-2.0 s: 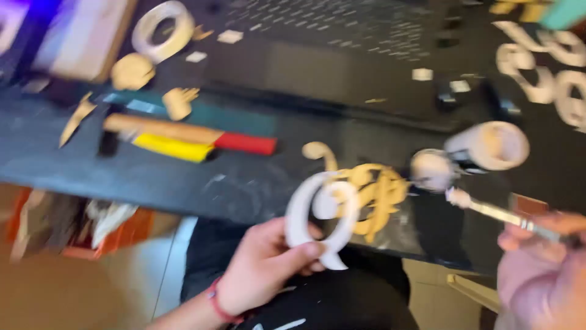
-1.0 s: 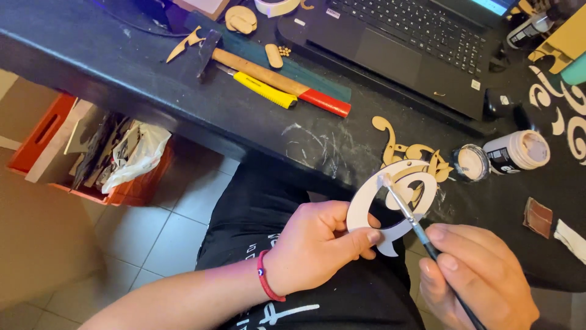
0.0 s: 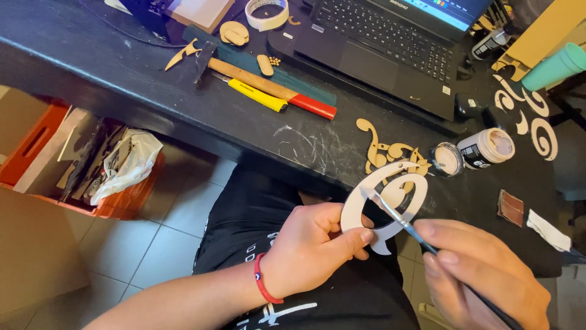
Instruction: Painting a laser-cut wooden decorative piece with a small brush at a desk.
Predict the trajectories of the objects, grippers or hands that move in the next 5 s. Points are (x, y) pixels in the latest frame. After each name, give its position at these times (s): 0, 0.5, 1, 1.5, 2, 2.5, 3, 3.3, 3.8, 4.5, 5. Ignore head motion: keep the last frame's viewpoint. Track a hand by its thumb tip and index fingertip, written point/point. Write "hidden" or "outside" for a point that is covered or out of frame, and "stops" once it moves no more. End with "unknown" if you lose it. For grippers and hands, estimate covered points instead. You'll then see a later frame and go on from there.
small black-handled paintbrush: (439, 257) (420, 263) (454, 243) (447, 248) (452, 251) (455, 250) (453, 253) (491, 240) (481, 244) (472, 244) (447, 245)
left hand: (370, 234)/(370, 237) (368, 233)/(369, 232) (368, 233)/(369, 231) (366, 229)/(366, 230) (365, 230)/(367, 231) (365, 229)/(365, 229) (364, 227)/(363, 232) (362, 228)/(364, 230) stops
right hand: (429, 265)/(442, 254) (411, 277)/(427, 271) (480, 301)/(469, 254) (453, 291)/(463, 257) (456, 295)/(470, 257) (454, 257)/(474, 251) (440, 256)/(461, 254) (481, 235)/(505, 243) (469, 246)/(496, 243) (470, 244)/(494, 248) (443, 247)/(464, 246)

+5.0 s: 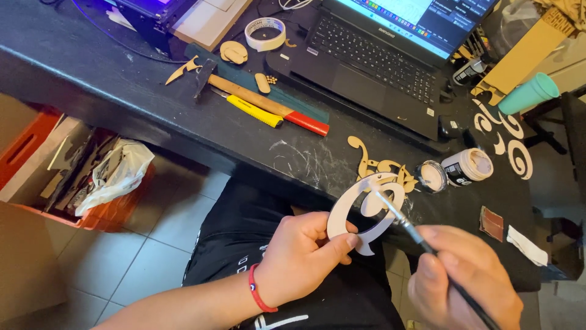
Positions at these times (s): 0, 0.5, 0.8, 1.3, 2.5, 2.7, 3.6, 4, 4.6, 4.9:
small black-handled paintbrush: (433, 255) (452, 252) (421, 267) (447, 269) (492, 250) (478, 272) (438, 248) (400, 281) (420, 258) (408, 279)
left hand: (354, 237)/(354, 239) (354, 237)/(354, 240) (353, 236)/(352, 240) (354, 237)/(353, 240) (345, 233)/(353, 228) (344, 237)/(353, 227) (345, 234)/(347, 248) (343, 236)/(323, 255) (351, 242)/(321, 258) (346, 241)/(337, 259)
right hand: (430, 257)/(448, 255) (449, 247)/(471, 247) (414, 267)/(429, 258) (441, 269)/(457, 252) (535, 287)/(497, 243) (526, 295)/(494, 264) (427, 240)/(444, 241) (390, 282)/(398, 272) (410, 264)/(419, 253) (393, 276)/(403, 269)

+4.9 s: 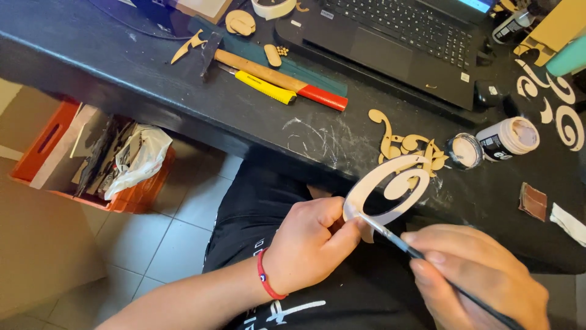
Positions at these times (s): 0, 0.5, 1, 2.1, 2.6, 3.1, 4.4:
small black-handled paintbrush: (433, 266) (490, 243) (431, 270) (532, 249) (535, 248) (471, 248) (466, 264)
left hand: (364, 223)/(354, 241) (360, 219)/(327, 235) (360, 221)/(342, 240) (361, 219)/(359, 236) (358, 220)/(351, 237) (361, 220)/(360, 236) (355, 220)/(340, 234)
right hand: (416, 262)/(428, 255) (473, 235)/(494, 229) (415, 266)/(429, 262) (517, 242)/(543, 243) (518, 226)/(524, 226) (454, 238)/(472, 238) (469, 274)/(480, 266)

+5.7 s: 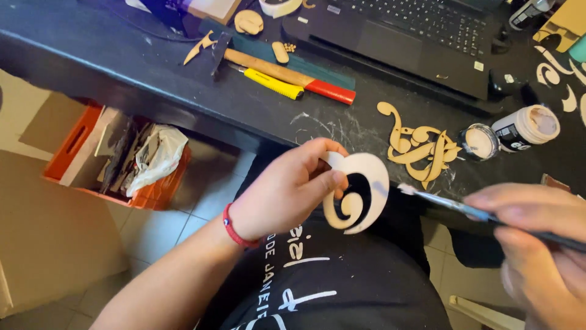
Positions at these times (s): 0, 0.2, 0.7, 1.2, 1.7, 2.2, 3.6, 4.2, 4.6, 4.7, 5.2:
pale pink wooden swirl letter: (356, 192) (337, 169) (316, 152) (318, 154) (320, 153) (320, 154) (351, 186) (348, 187) (353, 195) stops
small black-handled paintbrush: (494, 218) (468, 172) (405, 105) (396, 99) (396, 109) (394, 105) (463, 193) (424, 239) (476, 215) (478, 208) (475, 223)
left hand: (343, 174)/(348, 166) (332, 152)/(324, 160) (311, 128)/(297, 132) (319, 136)/(305, 131) (302, 133)/(303, 137) (303, 137)/(300, 136) (347, 161)/(324, 180) (344, 163)/(332, 182) (351, 173)/(332, 190) (351, 172)/(338, 190) (352, 173)/(324, 190)
right hand: (506, 229)/(506, 215) (443, 171)/(447, 169) (378, 119)/(382, 117) (361, 121)/(368, 116) (364, 128)/(371, 123) (368, 114)/(376, 110) (432, 192)/(445, 182) (431, 261)/(427, 248) (457, 222)/(460, 207) (467, 213)/(477, 203) (467, 229)/(488, 225)

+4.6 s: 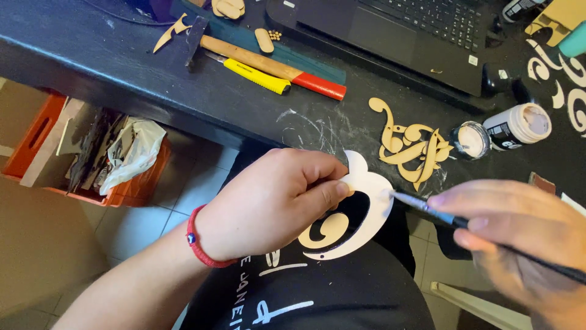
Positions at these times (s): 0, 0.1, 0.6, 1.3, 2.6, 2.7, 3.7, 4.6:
small black-handled paintbrush: (485, 236) (488, 227) (483, 243) (482, 251) (477, 276) (482, 260) (418, 284) (422, 275)
left hand: (348, 186)/(327, 205) (348, 185)/(333, 204) (350, 186)/(319, 205) (348, 177)/(314, 200) (346, 181)/(323, 203) (344, 181)/(319, 205) (348, 174)/(334, 199) (348, 174)/(314, 195)
right hand: (464, 241)/(467, 225) (475, 233)/(487, 223) (473, 247)/(499, 248) (499, 259)/(452, 234) (466, 271)/(465, 271) (462, 257)/(459, 244) (424, 311)/(420, 275) (434, 306)/(429, 270)

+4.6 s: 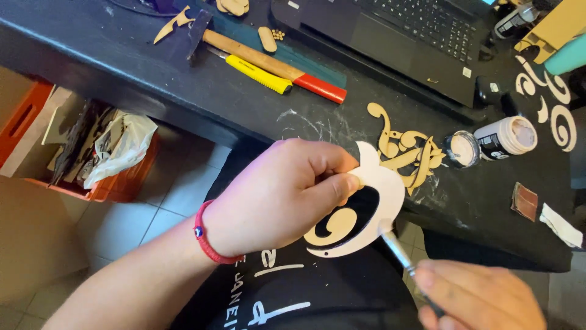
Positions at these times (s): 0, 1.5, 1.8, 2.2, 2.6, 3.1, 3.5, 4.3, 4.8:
pale pink wooden swirl letter: (359, 206) (352, 212) (352, 210) (354, 215) stops
small black-handled paintbrush: (417, 280) (403, 273) (419, 294) (478, 262) (454, 285) (483, 265) (440, 289) (444, 280) (458, 286)
left hand: (353, 177)/(319, 196) (350, 185)/(317, 203) (348, 181)/(308, 195) (348, 189)/(315, 204) (351, 188)/(310, 201) (347, 188)/(310, 201) stops
right hand: (427, 310)/(424, 274) (418, 290)/(405, 257) (430, 306)/(406, 274) (473, 274)/(487, 256) (431, 289)/(434, 268) (497, 280)/(468, 244) (454, 315)/(445, 286) (433, 286)/(454, 274) (457, 289)/(464, 286)

